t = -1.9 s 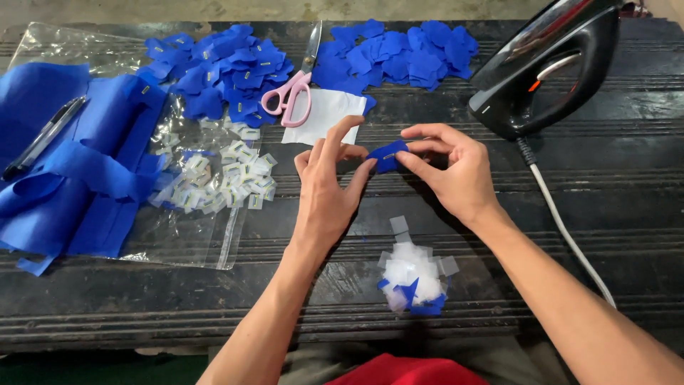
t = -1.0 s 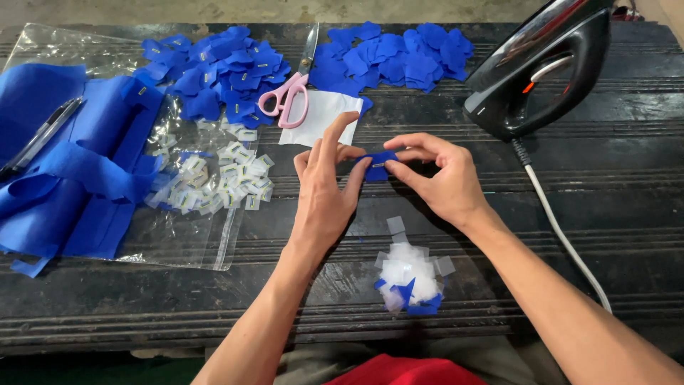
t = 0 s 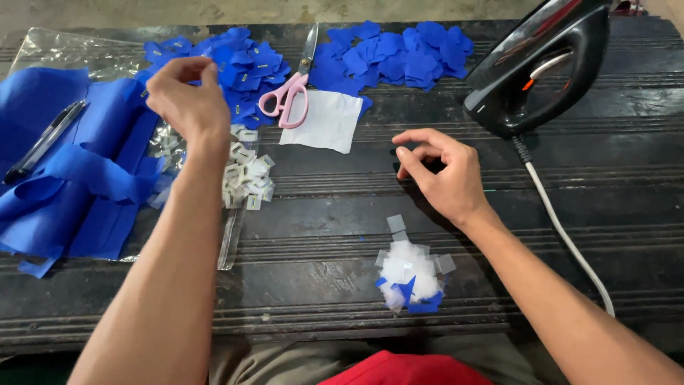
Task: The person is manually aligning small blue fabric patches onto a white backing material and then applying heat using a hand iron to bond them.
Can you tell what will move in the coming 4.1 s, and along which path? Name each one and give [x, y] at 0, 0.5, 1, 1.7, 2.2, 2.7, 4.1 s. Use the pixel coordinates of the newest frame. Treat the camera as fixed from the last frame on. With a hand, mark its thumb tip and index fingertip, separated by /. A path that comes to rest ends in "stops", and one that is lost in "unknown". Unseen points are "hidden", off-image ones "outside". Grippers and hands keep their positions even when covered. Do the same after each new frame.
blue fabric patch: hidden hidden hidden [386, 129] [394, 150] [395, 150] [393, 162]
left hand: [208, 69]/[214, 62] [218, 79]/[203, 71] [356, 153]/[348, 127] [350, 149]/[342, 131] [354, 150]/[349, 129] [370, 179]/[389, 171] [370, 179]/[387, 170]
right hand: [400, 151]/[393, 146] [400, 154]/[392, 149] [383, 143]/[379, 130] [395, 137]/[401, 132] [400, 165]/[407, 164] [399, 163]/[401, 159] [398, 167]/[399, 170]

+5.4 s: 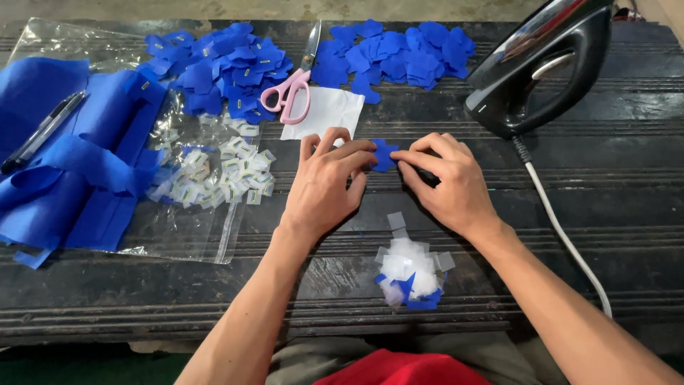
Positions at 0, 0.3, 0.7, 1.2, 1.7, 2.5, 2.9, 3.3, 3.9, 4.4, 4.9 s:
small translucent label: hidden hidden hidden hidden hidden [392, 157] [391, 159] [396, 156] [394, 159] [403, 151] [408, 136]
left hand: [357, 171]/[373, 165] [357, 171]/[373, 165] [358, 171]/[373, 165] [274, 150]/[265, 123] [278, 156]/[264, 136] [397, 168]/[395, 139] [400, 171]/[396, 137] [393, 159]/[386, 124] [392, 160]/[389, 124] [378, 151]/[381, 145] [375, 159]/[374, 143]
right hand: [401, 160]/[396, 159] [401, 159]/[397, 158] [398, 162]/[393, 160] [399, 159]/[395, 160] [399, 159]/[394, 158] [399, 164]/[397, 148] [397, 167]/[400, 158] [398, 163]/[402, 159] [395, 167]/[398, 160] [403, 159]/[406, 155] [408, 147]/[409, 138]

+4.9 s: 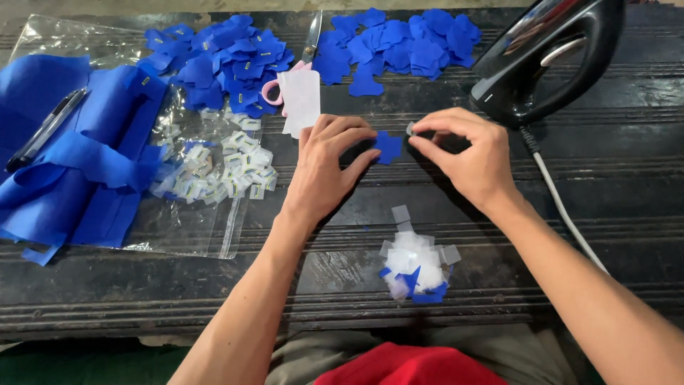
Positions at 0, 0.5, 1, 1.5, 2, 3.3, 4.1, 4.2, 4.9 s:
small translucent label: [411, 128] [390, 140] [383, 146] stops
right hand: [412, 140]/[413, 130] [393, 149]/[388, 138] [387, 154]/[385, 141] [385, 151]/[382, 134] [387, 152]/[384, 134] [387, 151]/[386, 133] [386, 152]/[387, 131] [385, 152]/[388, 131] [388, 156]/[390, 124]

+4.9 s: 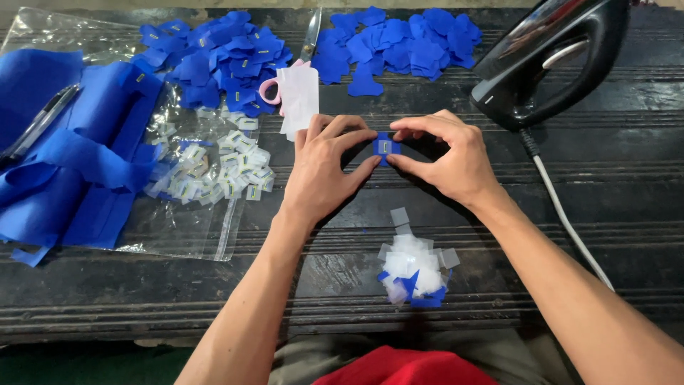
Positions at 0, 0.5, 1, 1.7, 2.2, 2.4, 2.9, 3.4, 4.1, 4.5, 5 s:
white cloth square: [298, 101] [322, 97] [330, 105] [372, 120] [388, 138] [388, 140] [386, 146] [387, 145] [387, 145] [387, 146] [382, 141]
black electric iron: [553, 62] [553, 62] [553, 62] [553, 62] [553, 62] [553, 62] [553, 62] [553, 62] [553, 62] [555, 54] [519, 40]
left hand: [377, 160]/[377, 137] [338, 129]/[325, 98] [329, 135]/[331, 133] [374, 151]/[379, 139] [354, 142]/[351, 132] [354, 143]/[351, 134] [355, 142]/[351, 134] [394, 163]/[369, 126] [396, 158]/[371, 129] [396, 158]/[371, 131] [395, 157]/[369, 126]
right hand: [388, 157]/[390, 125] [390, 155]/[391, 126] [390, 155]/[391, 125] [419, 120]/[396, 101] [437, 117]/[413, 122] [435, 117]/[416, 117] [411, 158]/[415, 133] [409, 161]/[414, 134] [553, 88]/[580, 105] [574, 78]/[586, 74] [544, 49]/[558, 40]

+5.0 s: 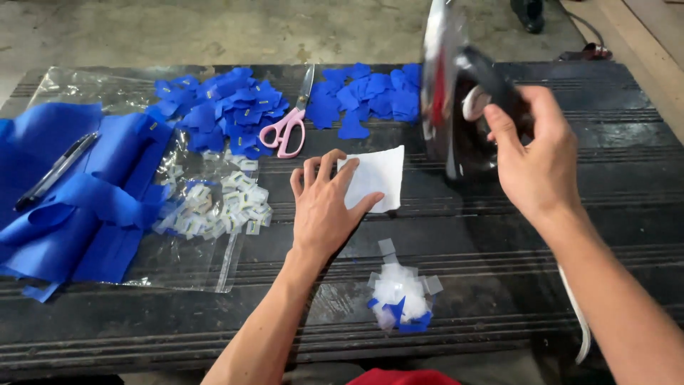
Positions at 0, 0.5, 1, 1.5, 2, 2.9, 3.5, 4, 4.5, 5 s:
black electric iron: [473, 102] [458, 165] [450, 177] [449, 182] [449, 181] [448, 182] [449, 182] [472, 146] [510, 105] [540, 115]
right hand: [493, 110]/[504, 102] [452, 142]/[477, 137] [443, 167]/[463, 150] [442, 175]/[452, 151] [439, 172]/[452, 146] [440, 175]/[450, 147] [443, 176]/[451, 148] [471, 121]/[483, 113] [547, 82]/[550, 100] [576, 103]/[569, 126]

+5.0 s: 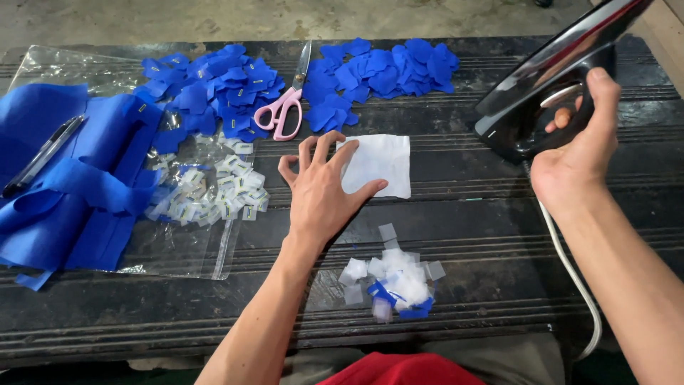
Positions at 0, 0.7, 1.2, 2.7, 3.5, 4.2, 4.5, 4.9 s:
blue fabric patch: [168, 140] [168, 140] [168, 140] [173, 128] [343, 81] hidden hidden hidden
blue fabric patch: [200, 122] [200, 122] [200, 122] [200, 122] [200, 122] [194, 106] [207, 82] [344, 90]
left hand: [385, 182]/[358, 149] [386, 182]/[359, 150] [363, 164]/[357, 148] [185, 130]/[179, 127] [346, 85]/[339, 72] [198, 106]/[187, 103] [191, 71]/[224, 92] [332, 81]/[337, 85]
right hand: [597, 74]/[586, 101] [600, 97]/[635, 115] [382, 180]/[379, 160] stops

